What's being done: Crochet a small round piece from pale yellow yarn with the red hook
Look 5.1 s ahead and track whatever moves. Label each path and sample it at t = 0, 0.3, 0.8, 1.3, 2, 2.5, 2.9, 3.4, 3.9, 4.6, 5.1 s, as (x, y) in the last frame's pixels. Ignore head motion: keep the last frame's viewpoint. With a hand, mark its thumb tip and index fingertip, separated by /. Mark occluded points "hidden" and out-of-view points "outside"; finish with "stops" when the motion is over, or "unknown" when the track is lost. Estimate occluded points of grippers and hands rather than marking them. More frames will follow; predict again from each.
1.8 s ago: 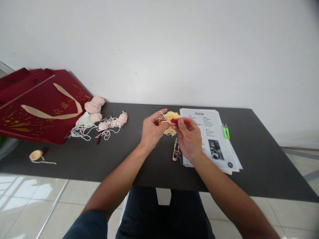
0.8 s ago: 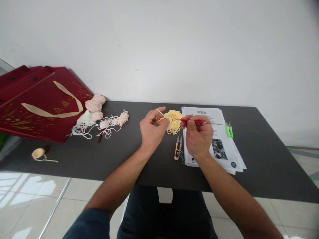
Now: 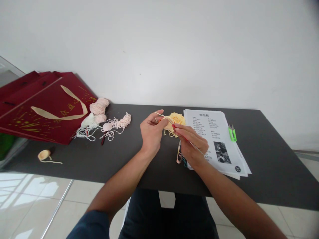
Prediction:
red crochet hook: (181, 133) (187, 130) (197, 130) (199, 124) (190, 123) (181, 132) (190, 124) (196, 125) (195, 125) (187, 122) (185, 123)
small round yellow crochet piece: (168, 124) (169, 125) (166, 126) (166, 129) (168, 127) (167, 126) (167, 129) (163, 128) (162, 129) (171, 126) (172, 126)
left hand: (168, 119)/(163, 111) (170, 121)/(168, 109) (168, 123)/(170, 115) (169, 125)/(172, 116) (172, 122)/(172, 112) (170, 118)/(168, 108) (175, 125)/(173, 112) (170, 124)/(171, 113) (166, 128)/(172, 121) (175, 126)/(176, 123) (176, 125)/(173, 111)
right hand: (178, 134)/(177, 131) (181, 129)/(182, 127) (188, 128)/(189, 128) (194, 123)/(197, 123) (187, 122)/(189, 121) (176, 135)/(177, 130) (189, 123)/(191, 122) (192, 123)/(194, 123) (193, 125)/(195, 124) (188, 120)/(189, 122) (185, 121)/(185, 122)

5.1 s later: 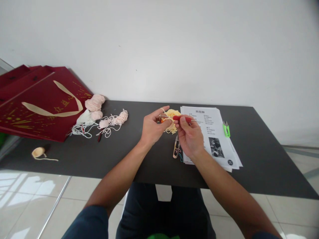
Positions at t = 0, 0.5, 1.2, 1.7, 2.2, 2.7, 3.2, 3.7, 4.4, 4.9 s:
red crochet hook: (181, 119) (181, 115) (168, 123) (158, 123) (160, 122) (156, 115) (163, 113) (162, 99) (157, 100) (157, 100)
small round yellow crochet piece: (168, 122) (168, 123) (149, 128) (140, 129) (143, 128) (139, 121) (146, 118) (146, 105) (142, 108) (144, 108)
pale yellow yarn ball: (172, 119) (172, 119) (181, 119) (186, 120) (185, 120) (185, 120) (185, 121) (185, 121) (186, 124) (188, 125)
left hand: (173, 121)/(170, 107) (173, 115)/(171, 116) (155, 121)/(154, 121) (145, 121)/(144, 121) (147, 121)/(146, 121) (143, 115)/(141, 114) (151, 112)/(149, 113) (151, 95)/(149, 101) (144, 99)/(144, 104) (145, 98)/(144, 103)
right hand: (181, 116)/(181, 117) (181, 118)/(181, 110) (186, 118)/(183, 114) (193, 121)/(193, 113) (187, 124)/(185, 117) (190, 122)/(191, 112) (191, 122)/(189, 119) (193, 110)/(195, 113) (210, 117)/(210, 95) (202, 114)/(201, 115)

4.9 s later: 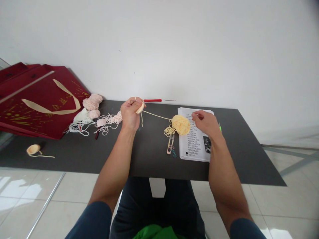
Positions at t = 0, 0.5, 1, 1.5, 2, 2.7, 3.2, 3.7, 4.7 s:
red crochet hook: (153, 100) (156, 101) (175, 111) (177, 131) (175, 143) (173, 139) (155, 130) (167, 142) (177, 128)
small round yellow crochet piece: (141, 108) (143, 108) (164, 112) (166, 123) (167, 131) (166, 130) (152, 122) (162, 131) (166, 122)
pale yellow yarn ball: (181, 124) (181, 124) (183, 127) (183, 127) (180, 133) (176, 144) stops
left hand: (142, 99)/(141, 103) (145, 99)/(143, 102) (170, 107)/(167, 107) (174, 120)/(172, 122) (176, 131)/(173, 132) (172, 125)/(171, 129) (158, 117)/(156, 120) (170, 129)/(168, 131) (170, 117)/(170, 119)
right hand: (193, 115)/(192, 115) (192, 123)/(190, 118) (193, 118)/(190, 112) (185, 118)/(184, 114) (185, 129)/(182, 115) (174, 119)/(175, 115) (182, 125)/(179, 121) (181, 126)/(180, 125) (185, 123)/(184, 121)

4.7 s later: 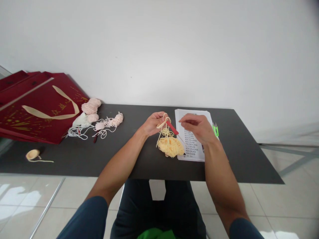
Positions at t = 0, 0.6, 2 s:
red crochet hook: (172, 129) (176, 131) (184, 129)
small round yellow crochet piece: (162, 123) (163, 126) (171, 125)
left hand: (166, 119)/(166, 120) (168, 121)/(169, 122) (168, 113)/(173, 123)
right hand: (180, 124)/(179, 122) (165, 128)/(166, 121) (170, 126)/(167, 123)

